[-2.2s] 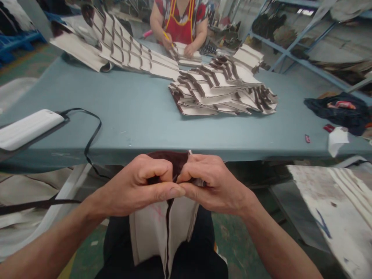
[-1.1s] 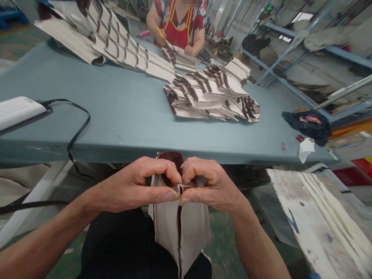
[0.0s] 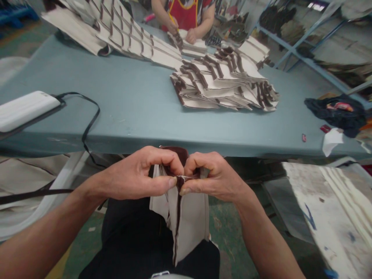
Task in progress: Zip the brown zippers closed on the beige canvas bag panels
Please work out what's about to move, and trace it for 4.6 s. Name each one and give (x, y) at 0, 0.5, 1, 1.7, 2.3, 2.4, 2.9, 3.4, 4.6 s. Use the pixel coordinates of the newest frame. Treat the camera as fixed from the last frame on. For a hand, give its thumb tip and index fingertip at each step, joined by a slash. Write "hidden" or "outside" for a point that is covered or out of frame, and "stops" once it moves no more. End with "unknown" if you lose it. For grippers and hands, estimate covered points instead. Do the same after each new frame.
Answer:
beige canvas panel with brown zipper: (179, 203) (183, 201) (185, 198) (171, 205) (173, 205) (173, 203) (178, 205) (172, 209) (184, 213)
left hand: (175, 181)/(177, 185) (178, 174)/(178, 177) (177, 170)/(176, 178) (174, 184)/(167, 188) (164, 174)/(166, 184) (164, 179)/(170, 188) (159, 186)/(178, 184) unknown
right hand: (171, 195)/(192, 184) (180, 178)/(190, 182) (185, 169)/(191, 179) (175, 181)/(180, 185) (180, 178)/(181, 184) (181, 182)/(184, 186) (180, 189)/(181, 187) (186, 188)/(187, 192) (176, 189)/(187, 185)

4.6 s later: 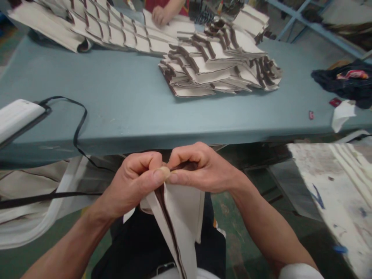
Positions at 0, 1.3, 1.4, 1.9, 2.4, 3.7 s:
beige canvas panel with brown zipper: (173, 215) (169, 201) (169, 200) (173, 186) (173, 185) (159, 189)
left hand: (169, 168)/(143, 183) (167, 169)/(166, 176) (167, 166)/(168, 176) (169, 145)/(168, 162) (171, 148)/(167, 164) (158, 175)/(155, 185)
right hand: (160, 191)/(177, 183) (173, 179)/(185, 171) (174, 181)/(185, 171) (167, 162)/(187, 156) (176, 150)/(182, 154) (166, 167)/(166, 175)

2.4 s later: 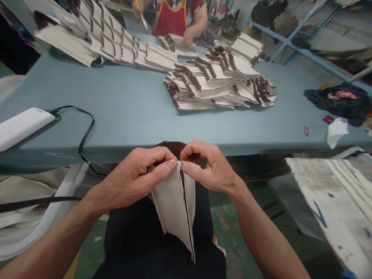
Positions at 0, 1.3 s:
beige canvas panel with brown zipper: (176, 198) (162, 201)
left hand: (176, 161)/(171, 176) (161, 187)/(157, 197)
right hand: (180, 164)/(185, 167) (170, 179)/(169, 187)

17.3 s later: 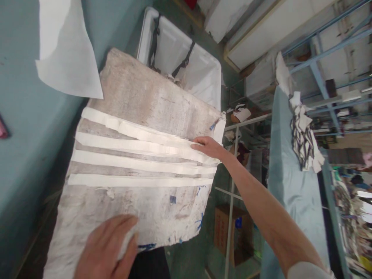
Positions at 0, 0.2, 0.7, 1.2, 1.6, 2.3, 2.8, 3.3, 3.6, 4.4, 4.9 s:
long white tape strip: (173, 142) (173, 142) (173, 142) (173, 140) (174, 138) (172, 127) (157, 115) (158, 119) (164, 129) (168, 129) (161, 131)
right hand: (191, 145)/(193, 150) (190, 146)/(191, 148) (188, 144)/(190, 147) (190, 143)/(193, 146) (190, 136)/(194, 139) (176, 124)/(188, 131) (160, 113)/(180, 120) (169, 121)/(183, 127) (173, 129)/(187, 135) (173, 128)/(188, 135) (162, 132)/(181, 137)

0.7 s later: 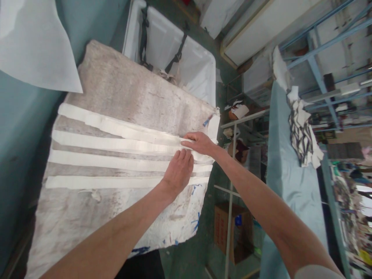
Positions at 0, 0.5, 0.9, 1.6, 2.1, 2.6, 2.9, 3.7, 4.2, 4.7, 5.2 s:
long white tape strip: (163, 138) (163, 139) (162, 136) (153, 122) (130, 108) (135, 114) (144, 125) (147, 124) (136, 126) (128, 113) (89, 105)
left hand: (189, 166)/(191, 156) (188, 167)/(190, 155) (190, 170)/(188, 158) (192, 173)/(189, 158) (193, 174)/(190, 160) (195, 172)/(193, 163) (195, 174)/(193, 164) (176, 165)/(178, 154) (164, 161)/(161, 144) (164, 160)/(161, 150) (163, 164)/(157, 149)
right hand: (182, 143)/(183, 145) (183, 141)/(187, 145) (182, 134)/(186, 137) (163, 121)/(176, 128) (142, 108)/(161, 114) (155, 117)/(169, 123) (160, 126)/(176, 132) (159, 125)/(175, 132) (144, 129)/(168, 134) (134, 114)/(156, 125) (102, 101)/(115, 116)

